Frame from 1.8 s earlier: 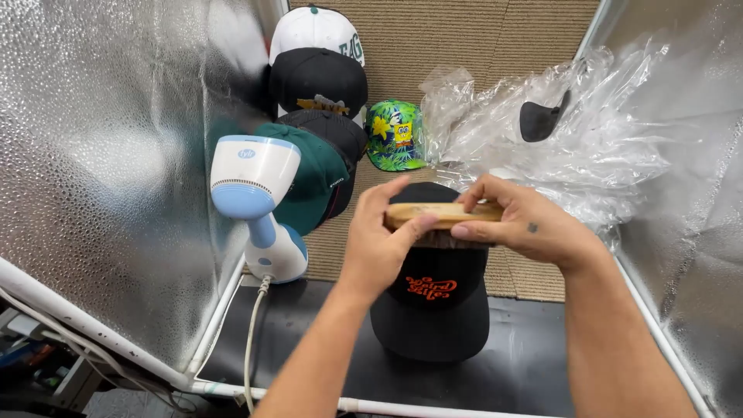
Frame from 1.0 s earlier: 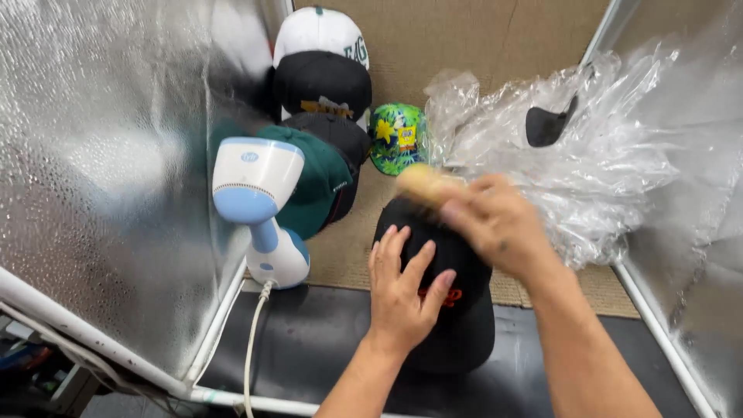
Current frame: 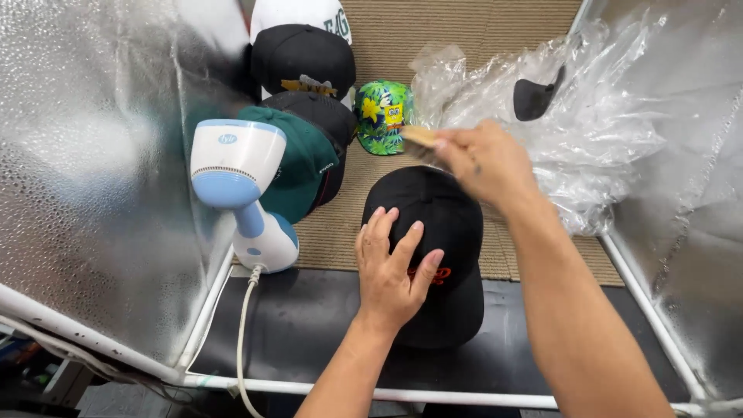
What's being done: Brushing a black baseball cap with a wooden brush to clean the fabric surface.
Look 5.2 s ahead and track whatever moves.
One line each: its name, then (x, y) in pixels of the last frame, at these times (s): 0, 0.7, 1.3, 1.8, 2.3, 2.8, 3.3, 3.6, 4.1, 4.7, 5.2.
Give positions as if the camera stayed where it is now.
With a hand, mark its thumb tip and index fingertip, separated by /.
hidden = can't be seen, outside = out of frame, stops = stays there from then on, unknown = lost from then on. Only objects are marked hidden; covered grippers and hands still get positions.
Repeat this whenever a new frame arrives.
wooden bristle brush: (430, 144) (427, 189) (489, 235) (446, 182) (459, 242) (472, 212) (416, 211) (407, 203) (496, 206) (497, 220) (492, 214)
left hand: (441, 253)/(420, 225) (389, 172)/(388, 162) (391, 178)/(399, 166) (393, 176)/(403, 165) (386, 176)/(397, 165) stops
right hand: (437, 146)/(438, 140) (449, 203)/(440, 175) (503, 244)/(503, 219) (466, 192)/(461, 183) (458, 282)/(475, 247) (482, 234)/(487, 205) (424, 243)/(421, 217) (418, 226)/(412, 204) (504, 221)/(510, 199) (508, 227)/(511, 213) (504, 224)/(509, 228)

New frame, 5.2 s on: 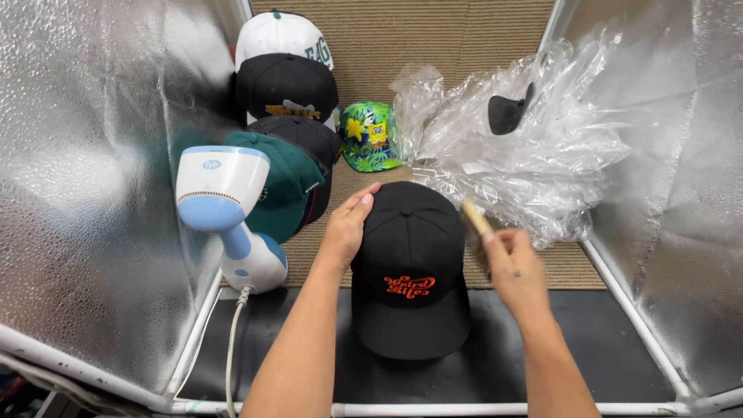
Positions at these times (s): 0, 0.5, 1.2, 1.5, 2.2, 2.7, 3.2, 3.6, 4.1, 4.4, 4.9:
wooden bristle brush: (476, 226) (414, 190) (400, 172) (407, 157) (357, 190) (351, 207) (375, 182) (414, 201) (380, 215) (344, 243) (403, 263)
left hand: (372, 197)/(382, 185) (399, 204)/(383, 188) (400, 170)/(390, 179) (401, 160)/(401, 159) (353, 201)/(348, 190) (351, 203)/(346, 203) (379, 176)/(375, 178) (408, 220)/(407, 197) (372, 238)/(365, 214) (350, 264)/(328, 239) (403, 299)/(364, 256)
right hand: (488, 236)/(494, 240) (431, 227)/(453, 199) (411, 266)/(424, 237) (410, 263)/(424, 234) (429, 179)/(427, 175) (442, 188)/(433, 182) (430, 191)/(425, 206) (436, 178)/(429, 168) (407, 178)/(404, 177) (407, 178)/(404, 177) (409, 178)/(408, 184)

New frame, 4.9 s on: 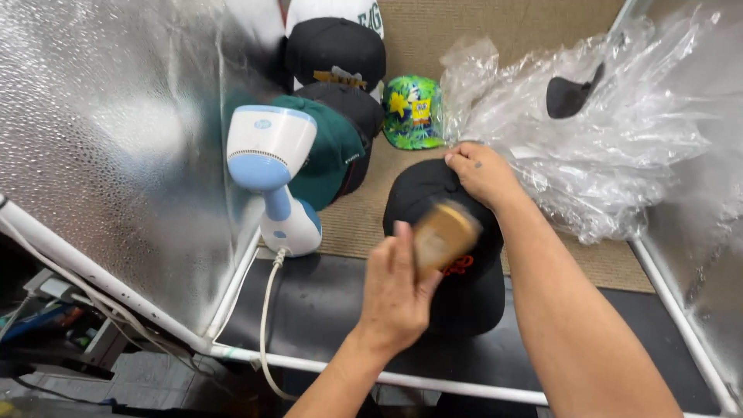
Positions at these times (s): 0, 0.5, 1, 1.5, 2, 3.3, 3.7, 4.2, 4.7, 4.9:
wooden bristle brush: (440, 238) (398, 234) (395, 207) (469, 195) (413, 178) (350, 253) (339, 258) (437, 335) (456, 323) (567, 287)
left hand: (435, 275)/(401, 227) (405, 264)/(373, 231) (399, 234)/(371, 197) (468, 222)/(448, 180) (411, 196)/(387, 166) (337, 276)/(343, 252) (327, 282)/(333, 256) (427, 357)/(420, 303) (395, 301)/(407, 299) (394, 300)/(407, 290)
right hand: (451, 157)/(448, 163) (447, 155)/(446, 157) (448, 154)/(447, 159) (444, 159)/(443, 160) (450, 152)/(443, 160) (434, 154)/(442, 157) (436, 150)/(444, 158) (446, 368)/(458, 349) (472, 354)/(465, 333) (575, 311)/(576, 296)

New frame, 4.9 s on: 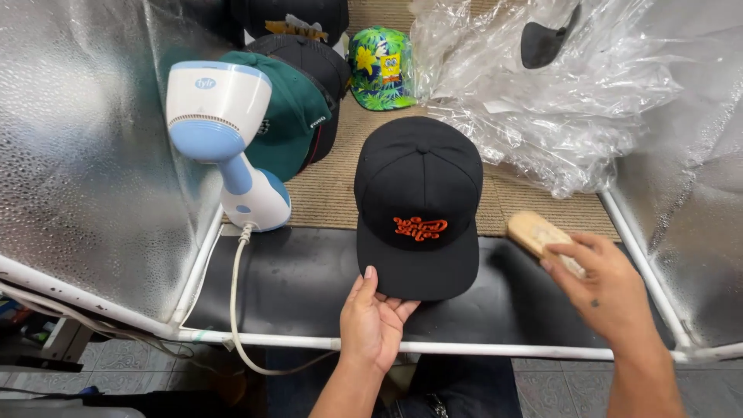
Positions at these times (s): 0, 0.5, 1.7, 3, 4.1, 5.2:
wooden bristle brush: (543, 242) (528, 248) (528, 275) (454, 241) (520, 242) (462, 217)
left hand: (371, 267)/(385, 255) (372, 267)/(390, 257) (373, 273)/(401, 257) (386, 274)/(401, 268) (398, 292)/(377, 255) (403, 284)/(392, 263)
right hand: (550, 265)/(552, 250) (535, 279)/(540, 257) (541, 309)/(534, 291) (477, 279)/(475, 255) (529, 270)/(530, 249) (471, 252)/(484, 231)

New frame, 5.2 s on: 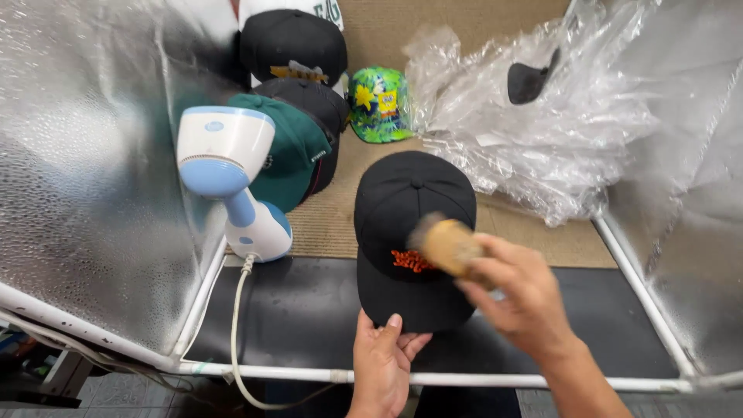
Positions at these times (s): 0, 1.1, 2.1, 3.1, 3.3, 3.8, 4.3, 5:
wooden bristle brush: (453, 248) (484, 232) (491, 228) (491, 223) (493, 223) (472, 182) (497, 200) (465, 168)
left hand: (399, 315)/(388, 294) (398, 317)/(391, 299) (394, 316)/(384, 292) (393, 316)/(369, 288) (390, 317)/(331, 289) (398, 209)/(378, 179) stops
right hand: (464, 283)/(473, 262) (493, 244)/(501, 229) (505, 227)/(502, 229) (509, 220)/(501, 226) (510, 222)/(502, 222) (484, 184)/(485, 178) (512, 204)/(513, 201) (476, 159)/(478, 170)

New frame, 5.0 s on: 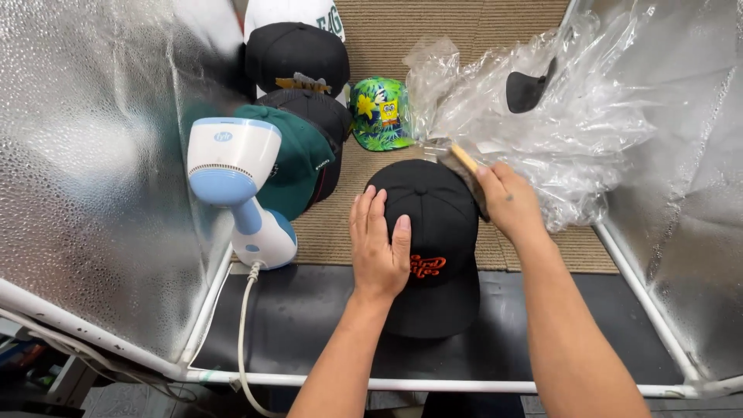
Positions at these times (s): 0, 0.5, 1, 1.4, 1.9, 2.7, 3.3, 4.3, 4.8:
wooden bristle brush: (467, 176) (488, 212) (482, 201) (433, 178) (404, 163) (356, 193) (419, 153) (466, 175) (386, 150)
left hand: (404, 220)/(384, 193) (403, 224)/(382, 196) (404, 225)/(382, 196) (405, 227)/(383, 198) (414, 185)/(385, 161) (376, 174)/(376, 185) (419, 166)/(412, 156) (463, 173)/(458, 164) (385, 163)/(376, 160)
right hand: (477, 168)/(479, 178) (502, 207)/(496, 213) (494, 196)/(492, 205) (445, 180)/(446, 173) (408, 173)/(412, 154) (406, 241)/(426, 213) (402, 243)/(427, 210) (402, 246)/(425, 214) (404, 249)/(425, 216)

